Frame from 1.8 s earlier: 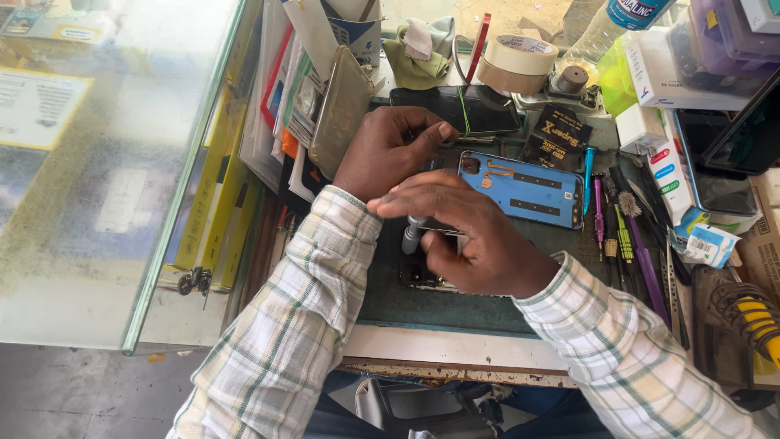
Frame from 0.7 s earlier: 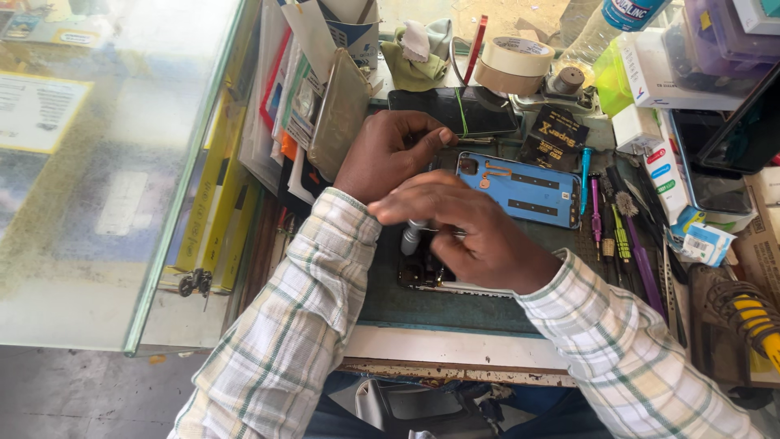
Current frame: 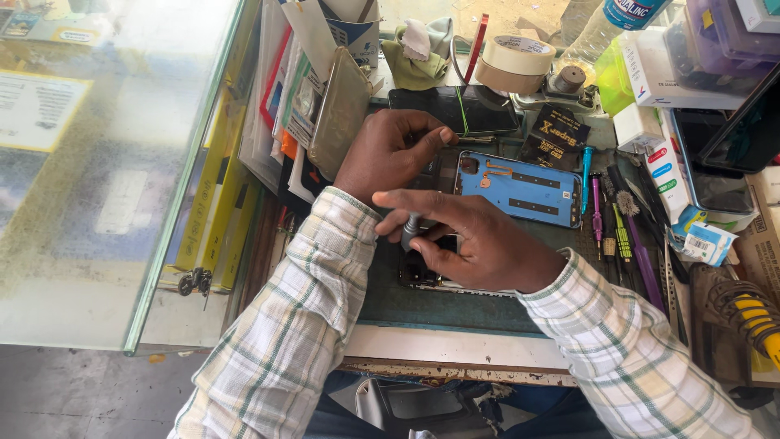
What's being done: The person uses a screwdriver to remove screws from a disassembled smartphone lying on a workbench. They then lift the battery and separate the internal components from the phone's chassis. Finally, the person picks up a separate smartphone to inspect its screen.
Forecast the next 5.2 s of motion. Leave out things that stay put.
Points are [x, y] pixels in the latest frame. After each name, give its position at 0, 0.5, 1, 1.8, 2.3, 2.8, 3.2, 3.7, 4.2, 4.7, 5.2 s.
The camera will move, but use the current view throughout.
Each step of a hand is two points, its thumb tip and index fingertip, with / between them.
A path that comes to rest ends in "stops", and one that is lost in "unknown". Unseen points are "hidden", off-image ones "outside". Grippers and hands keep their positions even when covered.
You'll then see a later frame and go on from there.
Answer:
gray precision screwdriver: [411, 230] [465, 164] [512, 127] [486, 218] [467, 224] [571, 144] [587, 138] [585, 143] [578, 143] [579, 144] [585, 127]
black motherboard cover plate: [417, 271] [417, 271] [417, 271] [417, 271] [429, 255] [516, 165] [547, 171] stops
left hand: [451, 133]/[444, 137] [441, 147]/[450, 151] [466, 181]/[467, 177] [451, 144]/[442, 143] [452, 151]/[446, 147] [451, 151]/[444, 148] [450, 152]/[445, 149] [451, 153]/[448, 152] stops
right hand: [415, 245]/[380, 193] [458, 187]/[471, 98] [499, 142]/[533, 61] [474, 256]/[449, 223] [464, 238]/[447, 233] [544, 155]/[529, 149] [546, 163]/[556, 151] [554, 160]/[552, 144] [553, 156]/[549, 144] [548, 156]/[550, 144] [551, 133]/[557, 128]

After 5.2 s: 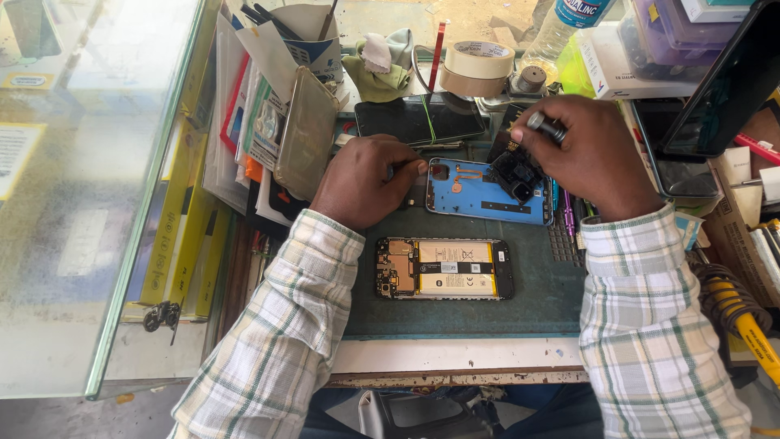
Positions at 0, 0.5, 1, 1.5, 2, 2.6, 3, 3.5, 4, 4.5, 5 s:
gray precision screwdriver: [547, 127] [470, 208] [418, 245] [424, 238] [422, 238] [423, 245] [421, 245] [418, 249] [431, 234] [455, 233] [584, 137]
right hand: [516, 135]/[522, 130] [447, 229]/[448, 221] [423, 257]/[417, 251] [400, 261]/[422, 267] [409, 261]/[421, 255] [414, 275]/[425, 260] [414, 274]/[427, 261] [411, 275]/[427, 259] [420, 282]/[428, 260] [437, 260]/[470, 251] [560, 155]/[561, 161]

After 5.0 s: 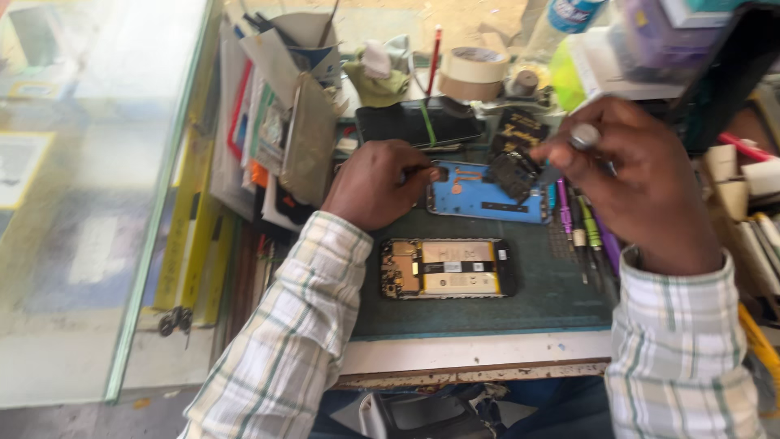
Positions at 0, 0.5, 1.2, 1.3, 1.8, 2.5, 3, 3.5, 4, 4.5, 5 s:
gray precision screwdriver: [580, 139] [594, 220] outside outside outside outside outside [645, 303] [606, 329] [585, 315] [570, 314]
opened smartphone with exposed battery: [448, 268] [448, 268] [448, 268] [448, 268] [448, 268] [448, 268] [448, 268] [494, 329] [494, 330] [480, 313] [468, 308]
left hand: [432, 176]/[429, 170] [433, 172]/[429, 166] [415, 172]/[411, 168] [407, 175]/[407, 171] [566, 341]/[550, 309] [595, 321]/[560, 297] [601, 364]/[583, 334] [479, 376]/[463, 322] [469, 384]/[458, 274] [453, 356]/[442, 271] [438, 349]/[437, 263]
right hand: [558, 156]/[559, 161] [567, 238]/[630, 177] outside outside outside outside outside [597, 305]/[706, 265] [571, 335]/[632, 291] [553, 323]/[602, 283] [535, 321]/[581, 287]

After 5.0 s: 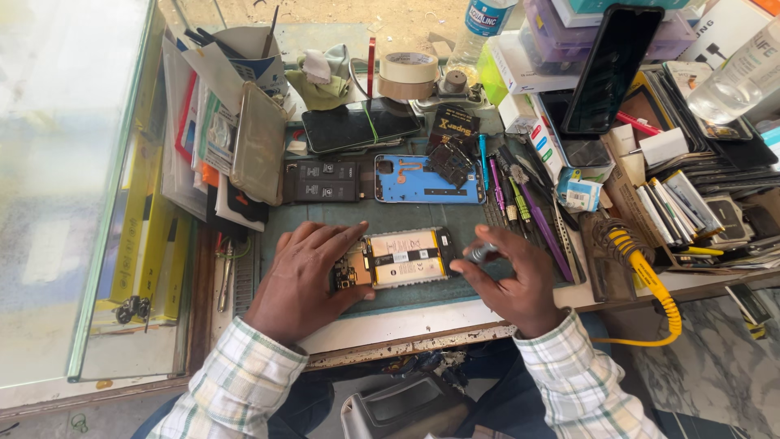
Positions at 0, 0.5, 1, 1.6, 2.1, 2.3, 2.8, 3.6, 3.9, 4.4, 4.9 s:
gray precision screwdriver: [480, 254] [471, 252] [470, 240] [472, 243] [470, 242] [469, 243] [471, 241] [487, 171] [448, 142] [470, 160] [477, 220]
right hand: [456, 267]/[482, 226] [462, 265]/[468, 223] [455, 250]/[466, 209] [481, 240]/[473, 207] [476, 251]/[472, 210] [477, 243]/[473, 207] [457, 257]/[471, 203] [471, 181]/[475, 164] [427, 149]/[438, 139] [461, 159]/[459, 152] [458, 235]/[469, 216]

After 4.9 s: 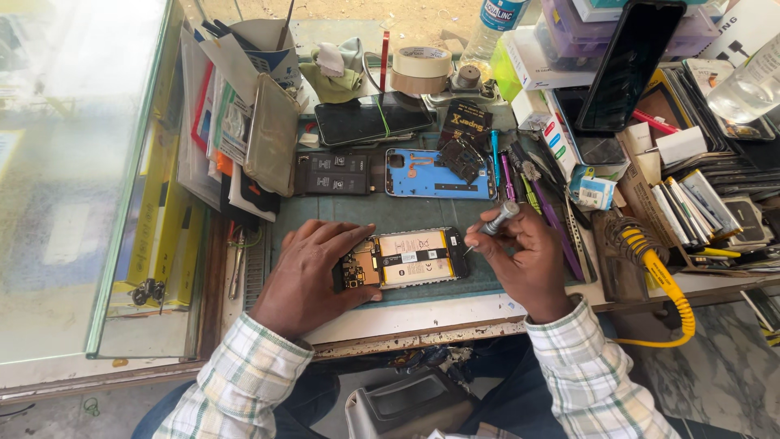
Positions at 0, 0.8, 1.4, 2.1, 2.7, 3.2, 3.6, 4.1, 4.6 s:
right hand: [473, 240]/[484, 220] [465, 246]/[479, 228] [471, 243]/[483, 197] [476, 245]/[490, 197] [496, 240]/[483, 193] [501, 239]/[485, 190] [479, 235]/[486, 194] [472, 244]/[492, 193] [484, 233]/[523, 171]

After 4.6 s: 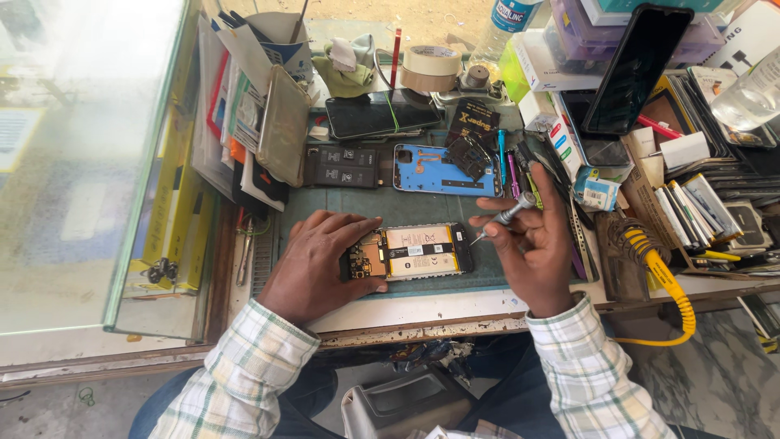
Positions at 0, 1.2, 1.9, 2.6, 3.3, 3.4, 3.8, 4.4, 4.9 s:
gray precision screwdriver: [505, 216] [507, 195] [487, 198] stops
right hand: [492, 230]/[533, 169] [488, 207]/[516, 163] [466, 213]/[489, 166] [460, 213]/[482, 170] [480, 204]/[490, 156] [499, 211]/[487, 157] [479, 205]/[491, 158] [502, 212]/[482, 161] [500, 213]/[483, 160]

